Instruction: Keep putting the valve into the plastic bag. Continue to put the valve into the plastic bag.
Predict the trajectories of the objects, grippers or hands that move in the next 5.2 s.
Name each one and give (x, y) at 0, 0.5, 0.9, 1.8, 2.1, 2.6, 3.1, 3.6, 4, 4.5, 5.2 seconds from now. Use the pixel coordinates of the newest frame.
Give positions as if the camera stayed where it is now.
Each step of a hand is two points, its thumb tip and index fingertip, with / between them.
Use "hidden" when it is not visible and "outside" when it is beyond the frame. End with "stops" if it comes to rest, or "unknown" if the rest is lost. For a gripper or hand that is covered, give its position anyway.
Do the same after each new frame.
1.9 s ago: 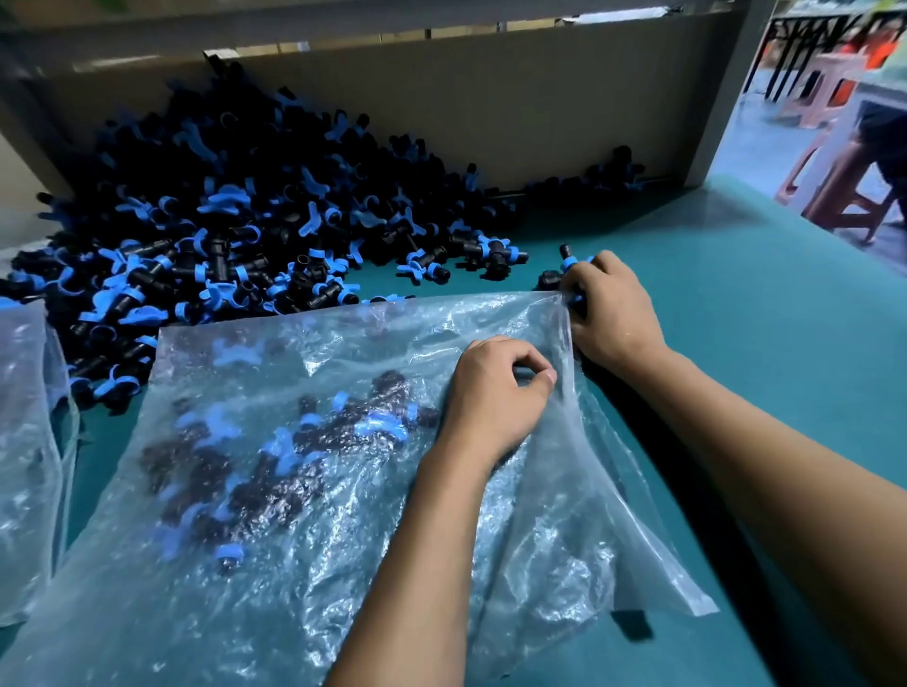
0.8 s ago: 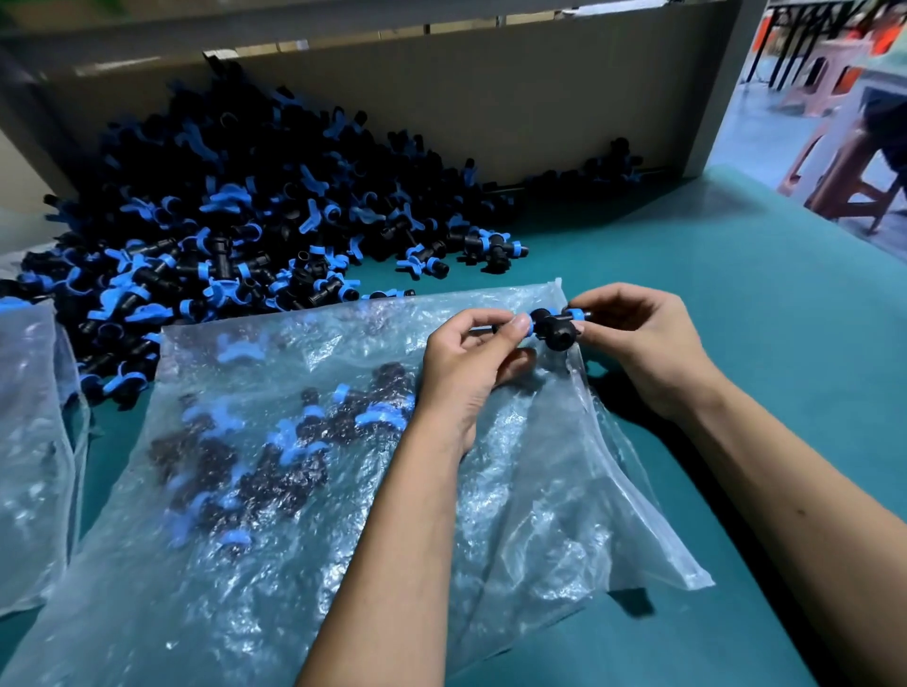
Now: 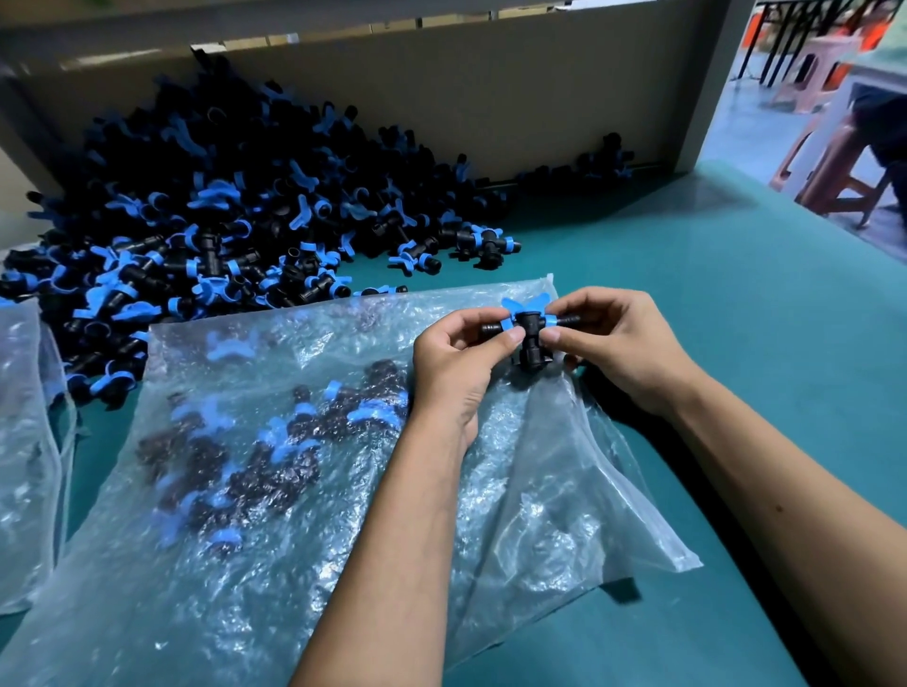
black and blue valve: (530, 329) (535, 323) (545, 310) (624, 257) (603, 265) hidden hidden hidden hidden hidden hidden
black and blue valve: (488, 246) (488, 246) (488, 246) (488, 246) (488, 246) (488, 246) (488, 246) (488, 246) (484, 248) (508, 248) (511, 294)
left hand: (521, 338)/(507, 319) (529, 338)/(512, 319) (515, 329)/(500, 320) (584, 367)/(547, 343) (533, 343)/(528, 356) (520, 296)/(513, 310) (519, 305)/(519, 318) (514, 302)/(515, 315) (484, 310)/(485, 329) (464, 307)/(475, 328) (493, 281)/(496, 295)
right hand: (545, 333)/(547, 320) (550, 327)/(550, 316) (577, 293)/(583, 287) (654, 255)/(619, 277) (636, 252)/(624, 281) (532, 289)/(560, 321) (517, 353)/(513, 372) (552, 327)/(524, 330) (511, 246)/(493, 232) (494, 280)/(507, 265) (523, 318)/(556, 290)

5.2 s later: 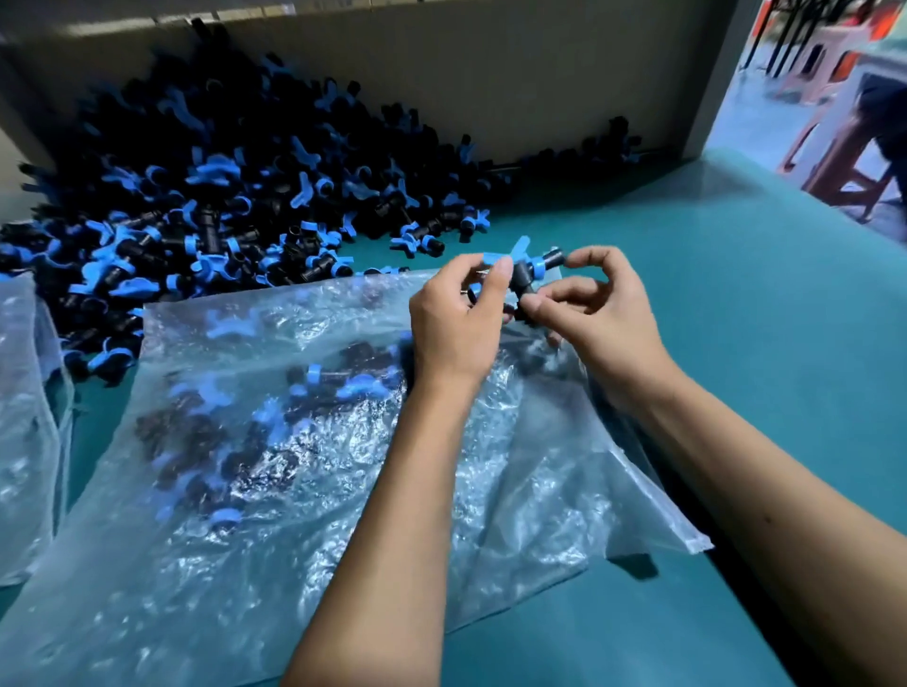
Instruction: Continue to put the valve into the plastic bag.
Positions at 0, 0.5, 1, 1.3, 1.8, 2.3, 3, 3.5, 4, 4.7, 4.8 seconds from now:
black and blue valve: (517, 273) (539, 300) (536, 287) (533, 299) (517, 271) (618, 242) hidden hidden hidden hidden hidden
left hand: (499, 261)/(501, 276) (507, 290)/(504, 289) (496, 291)/(484, 278) (521, 299)/(509, 289) (502, 278)/(491, 288) (588, 327)/(551, 323) (495, 248)/(500, 267) (575, 246)/(580, 262) (512, 259)/(529, 285) (392, 290)/(406, 298) (385, 292)/(398, 298)
right hand: (528, 299)/(562, 272) (555, 285)/(557, 289) (576, 277)/(575, 277) (544, 298)/(551, 293) (533, 300)/(556, 280) (631, 256)/(604, 264) (541, 301)/(544, 298) unknown

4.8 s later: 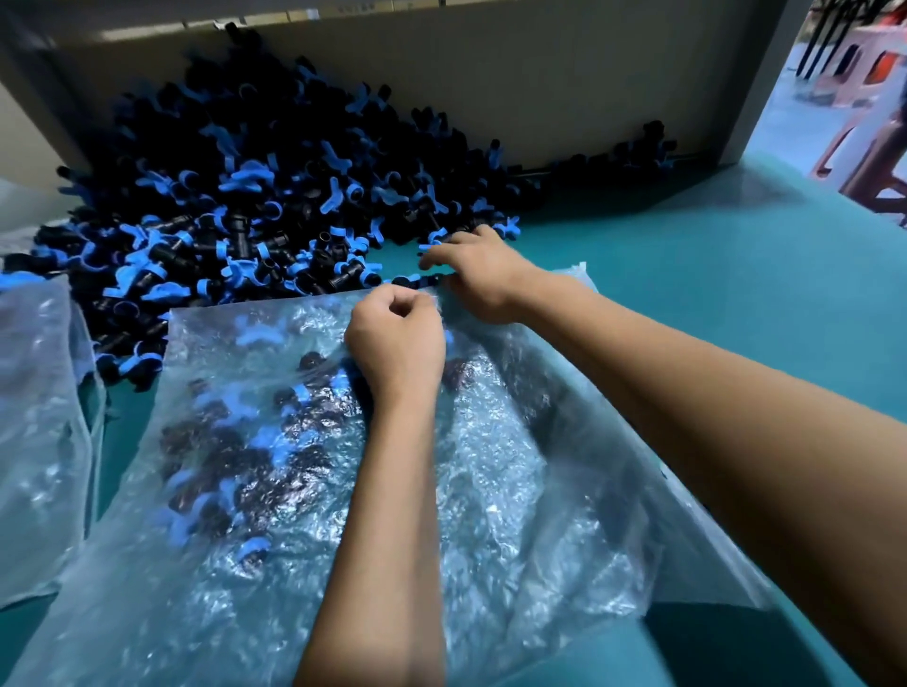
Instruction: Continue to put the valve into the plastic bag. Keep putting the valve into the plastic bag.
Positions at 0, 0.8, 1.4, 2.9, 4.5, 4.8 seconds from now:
black and blue valve: (414, 283) (560, 280) (581, 316) (652, 254) hidden hidden
left hand: (418, 302)/(432, 309) (505, 272)/(505, 281) (562, 325)/(549, 308) (616, 371)/(587, 344) (539, 333)/(539, 333) (568, 336)/(579, 350)
right hand: (444, 281)/(423, 261) (600, 279)/(592, 263) (592, 317)/(593, 303) (668, 276)/(651, 283) (577, 353)/(592, 367) (631, 301)/(607, 290)

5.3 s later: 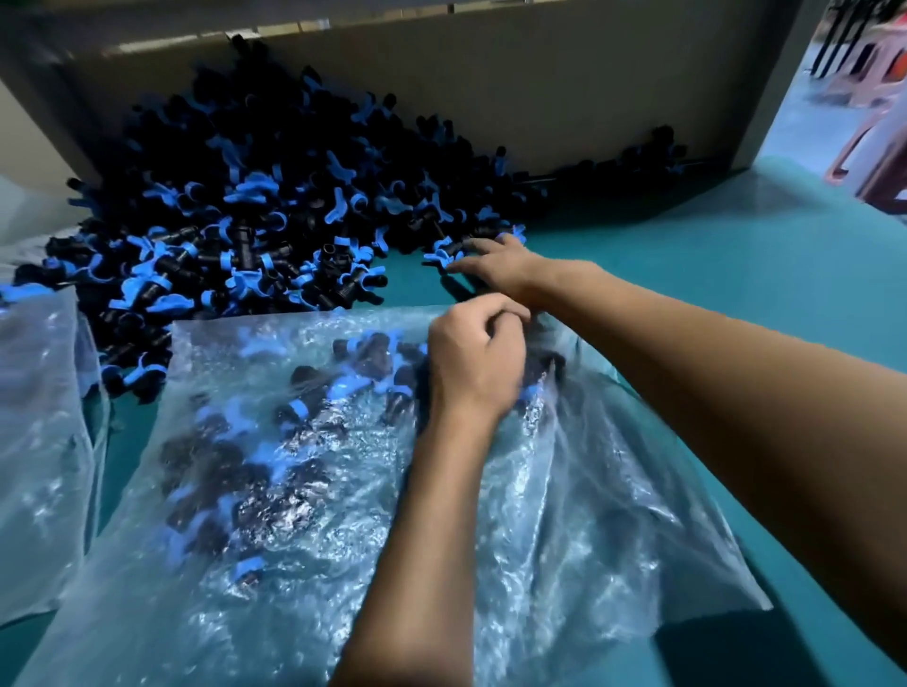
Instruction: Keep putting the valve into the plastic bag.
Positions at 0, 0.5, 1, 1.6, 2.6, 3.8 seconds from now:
black and blue valve: (446, 258) (522, 266) (590, 299) (593, 316) (591, 307) (677, 305)
left hand: (505, 318)/(536, 313) (440, 305)/(465, 293) (561, 298)/(551, 300) (566, 312)/(550, 316) (546, 316)/(537, 309) (565, 331)/(558, 340)
right hand: (473, 289)/(446, 270) (548, 270)/(559, 268) (628, 294)/(611, 308) (605, 319)/(603, 305) (630, 296)/(627, 299) (677, 292)/(673, 287)

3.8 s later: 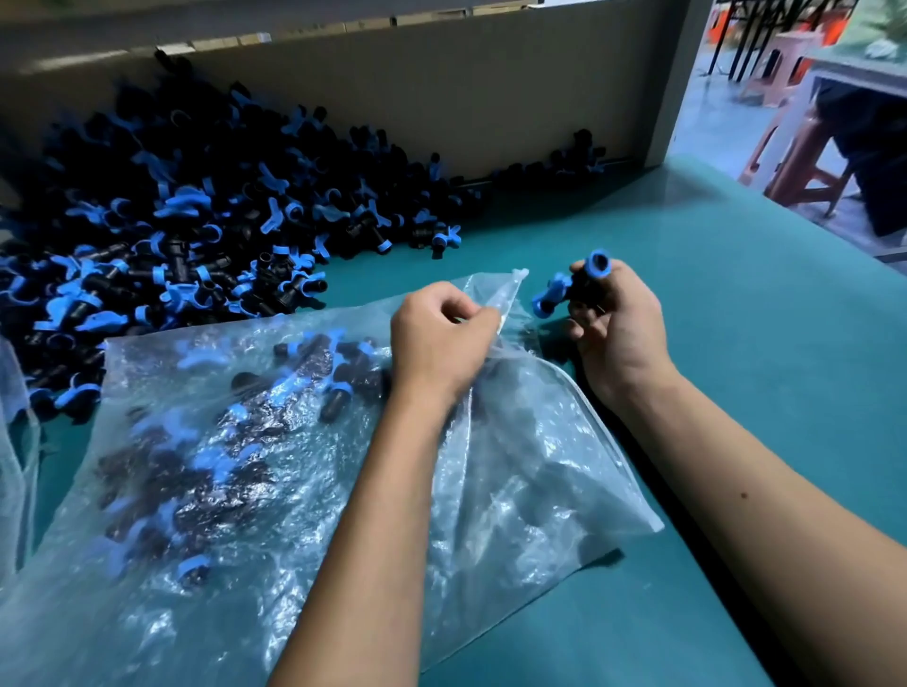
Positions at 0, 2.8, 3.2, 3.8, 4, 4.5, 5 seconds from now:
black and blue valve: (444, 239) (444, 239) (444, 239) (444, 239) (428, 244) (463, 289) (487, 319)
left hand: (487, 318)/(482, 327) (535, 274)/(534, 298) (444, 280)/(455, 309) (425, 280)/(430, 311) (427, 280)/(433, 310) (401, 270)/(435, 305) (461, 326)/(458, 315)

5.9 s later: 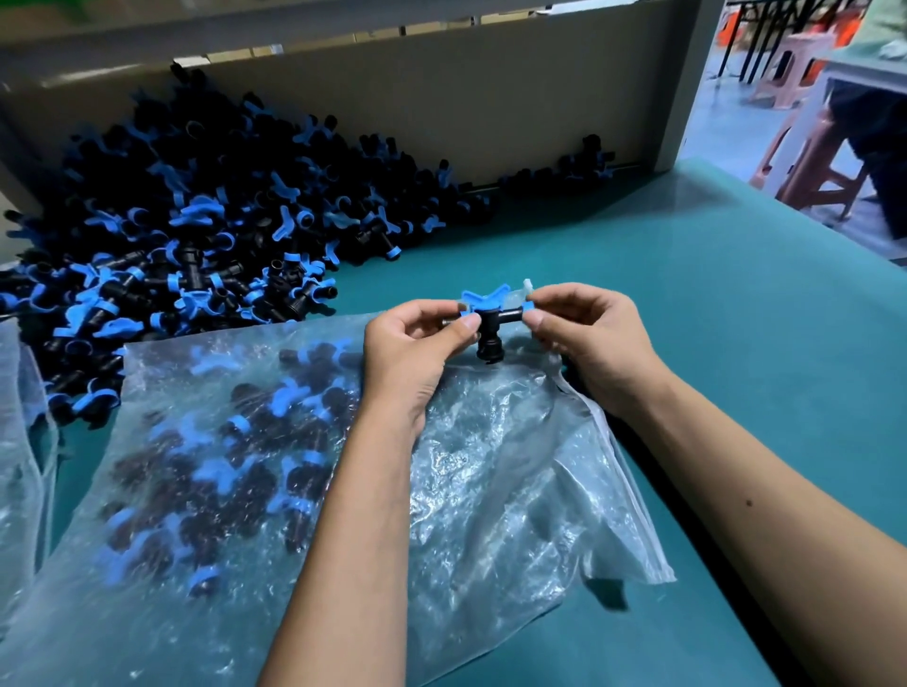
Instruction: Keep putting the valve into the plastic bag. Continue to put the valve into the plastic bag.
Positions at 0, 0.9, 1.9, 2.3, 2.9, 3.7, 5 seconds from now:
black and blue valve: (490, 317) (506, 303) (523, 324) hidden hidden hidden hidden
black and blue valve: (315, 295) (315, 295) (315, 295) (315, 295) (315, 295) (315, 295) (452, 248)
left hand: (476, 326)/(464, 313) (500, 280)/(488, 311) (499, 276)/(491, 302) (580, 282)/(567, 304) (449, 263)/(471, 306) (268, 334)/(278, 337) (399, 294)/(409, 304)

